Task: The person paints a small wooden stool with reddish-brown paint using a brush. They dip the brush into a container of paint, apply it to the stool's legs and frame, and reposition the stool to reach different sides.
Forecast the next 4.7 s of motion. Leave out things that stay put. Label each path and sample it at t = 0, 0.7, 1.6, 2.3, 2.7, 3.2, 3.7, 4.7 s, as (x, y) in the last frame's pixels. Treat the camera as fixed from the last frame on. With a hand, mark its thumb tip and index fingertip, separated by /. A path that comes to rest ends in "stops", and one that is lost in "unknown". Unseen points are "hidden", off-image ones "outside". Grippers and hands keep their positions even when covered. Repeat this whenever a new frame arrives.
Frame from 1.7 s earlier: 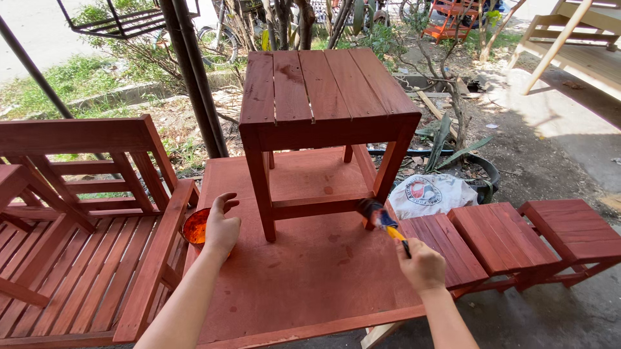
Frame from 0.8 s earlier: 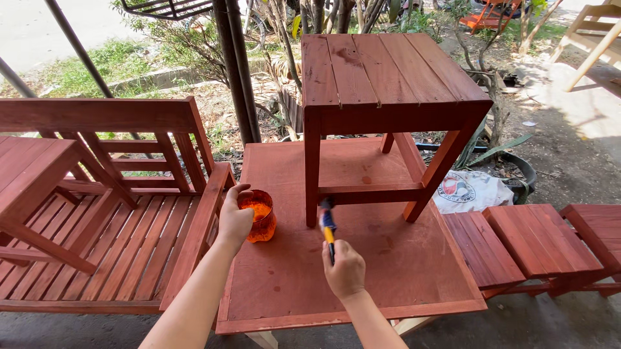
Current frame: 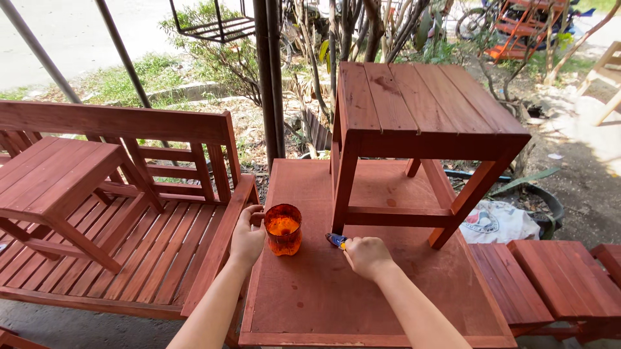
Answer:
paintbrush with yellow and black handle: (341, 243) (378, 151) (488, 164) (392, 215) (383, 205) (394, 208) (443, 200) (444, 193)
left hand: (262, 230)/(262, 208) (279, 192)/(282, 161) (294, 194)/(295, 162) (294, 206)/(295, 178) (290, 213)/(291, 187) (299, 214)/(300, 188) (297, 204)/(297, 177) (289, 209)/(289, 183)
right hand: (344, 253)/(351, 250) (385, 165)/(401, 165) (509, 180)/(517, 189) (406, 214)/(409, 227) (399, 200)/(397, 214) (408, 204)/(411, 217) (434, 207)/(444, 211) (441, 194)/(451, 204)

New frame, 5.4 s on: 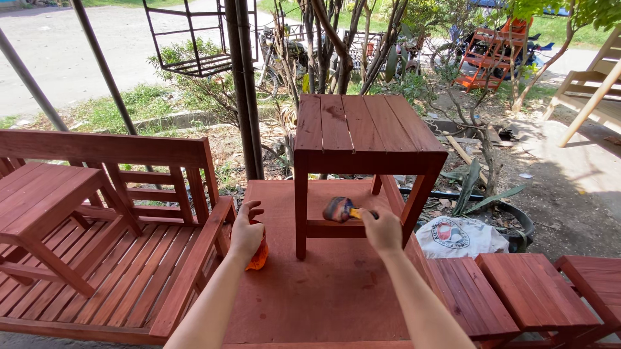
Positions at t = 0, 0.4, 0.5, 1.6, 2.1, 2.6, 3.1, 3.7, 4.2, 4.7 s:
reddish-brown wooden stool with dark knot: (364, 169) (364, 169) (364, 169) (364, 169) (364, 169) (364, 169) (364, 169) (365, 178) (379, 176) (374, 177)
paintbrush with yellow and black handle: (350, 211) (330, 206) (341, 190) (402, 220) (420, 198) (367, 224) (375, 249) (422, 264) (473, 263) (466, 248)
left hand: (258, 228)/(260, 204) (243, 233)/(245, 208) (246, 231)/(248, 206) (256, 235)/(260, 211) (268, 224)/(274, 198) (264, 224)/(269, 201) (283, 173)/(297, 177) (286, 151)/(319, 160) (309, 179)/(334, 161) (358, 203)/(354, 183)
right hand: (362, 209)/(369, 217) (341, 200)/(342, 214) (356, 189)/(354, 202) (395, 231)/(403, 235) (423, 218)/(425, 219) (388, 217)/(386, 228) (404, 227)/(399, 237) (472, 261)/(459, 260) (528, 252)/(512, 262) (513, 231)/(503, 247)

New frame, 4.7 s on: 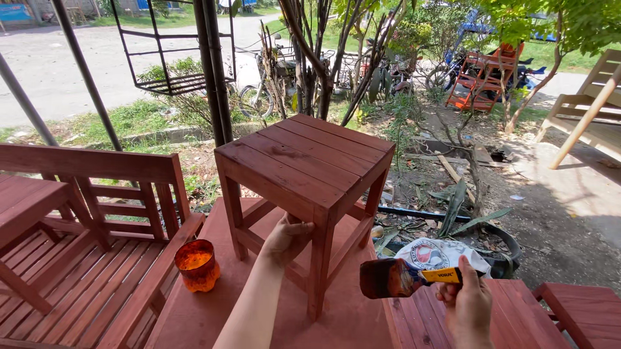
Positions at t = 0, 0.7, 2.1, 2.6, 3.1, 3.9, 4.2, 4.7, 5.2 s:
reddish-brown wooden stool with dark knot: (304, 204) (311, 197) (299, 205) (298, 194) (305, 176) (311, 156) stops
paintbrush with yellow and black handle: (419, 276) (436, 283) (437, 287) (427, 288) (409, 242) (393, 192) (385, 234) (402, 220) (391, 269)
left hand: (310, 226)/(309, 206) (313, 195)/(308, 180) (317, 205)/(312, 199) (326, 181)/(321, 184) (340, 152)/(331, 158) (331, 186)/(318, 184) stops
right hand: (464, 260)/(455, 276) (482, 264)/(464, 277) (484, 278)/(462, 283) (476, 284)/(458, 299) (449, 260)/(438, 255) (401, 195)/(405, 201) (391, 242)/(394, 250) (409, 223)/(411, 234) (405, 267)/(405, 279)

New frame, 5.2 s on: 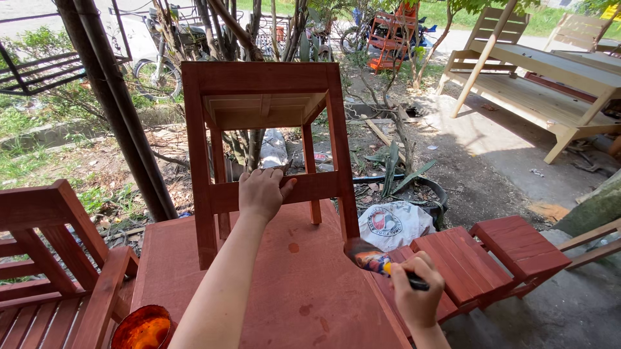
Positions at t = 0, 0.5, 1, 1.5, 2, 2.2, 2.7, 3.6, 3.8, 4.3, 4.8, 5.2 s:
reddish-brown wooden stool with dark knot: (268, 155) (268, 154) (269, 156) (269, 158) (268, 157) (270, 159) (269, 159) (273, 181) (271, 171) (268, 165) (281, 208) (285, 219)
paintbrush with yellow and black handle: (384, 265) (376, 242) (375, 210) (400, 217) (368, 250) (383, 276) (358, 251) (379, 132) (371, 178) (394, 253) (404, 226) (410, 248)
left hand: (293, 181)/(277, 178) (293, 180)/(277, 178) (292, 183)/(274, 182) (292, 184)/(275, 182) (292, 185)/(275, 184) (292, 186)/(276, 186) (291, 187)/(275, 187) (295, 214)/(277, 217) (293, 203)/(277, 206) (293, 196)/(275, 201) (268, 161)/(277, 156) (274, 196)/(285, 186)
right hand: (398, 259)/(401, 272) (383, 247)/(389, 256) (381, 217)/(386, 219) (412, 230)/(415, 230) (374, 271)/(375, 266) (390, 286)/(390, 282) (366, 276)/(363, 270) (386, 134)/(393, 143) (377, 183)/(382, 192) (407, 248)/(411, 257) (424, 217)/(429, 226) (432, 239)/(436, 238)

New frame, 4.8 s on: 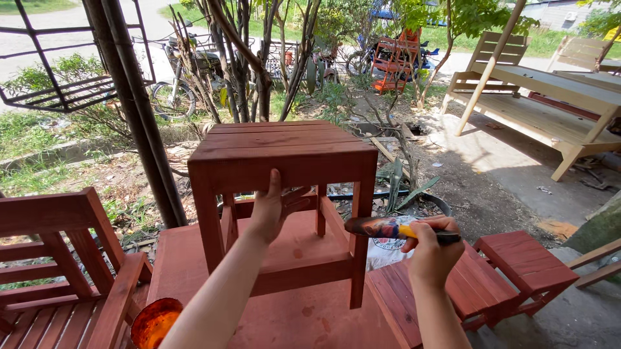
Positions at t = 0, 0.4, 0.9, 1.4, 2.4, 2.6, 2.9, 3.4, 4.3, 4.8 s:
reddish-brown wooden stool with dark knot: (286, 208) (289, 218) (293, 232) stops
paintbrush with yellow and black handle: (400, 230) (407, 251) (389, 262) (315, 292) (186, 333) (177, 341) (175, 340) (181, 341) (189, 331) (203, 325)
orange plastic paint cup: (157, 326) (157, 326) (157, 326) (157, 326) (176, 328) (165, 335) (150, 342) (160, 334) (167, 320) (191, 327)
left hand: (275, 169)/(284, 166) (280, 201)/(290, 193) (271, 217)/(282, 217) (168, 332)/(116, 328) (199, 339)/(152, 311) (192, 337)/(139, 317) (178, 337)/(135, 320) (183, 331)/(134, 308) (193, 334)/(146, 299) outside/(180, 307)
right hand: (418, 221)/(423, 229) (427, 242)/(431, 242) (405, 251)/(407, 252) (336, 283)/(335, 279) (186, 331)/(200, 326) (165, 337)/(185, 333) (169, 324)/(190, 327) (174, 324)/(195, 335) (178, 326)/(194, 335) (209, 326)/(214, 319)

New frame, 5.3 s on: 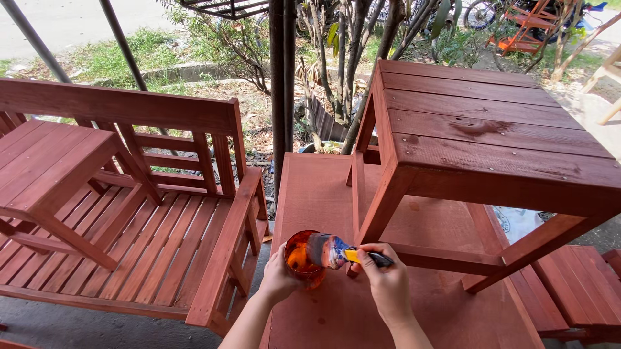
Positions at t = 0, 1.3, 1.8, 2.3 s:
paintbrush with yellow and black handle: (345, 253) (345, 255) (314, 260) (316, 261)
right hand: (362, 252)/(359, 252) (372, 263)/(367, 256) (325, 275)/(315, 273) (325, 279)/(317, 275)

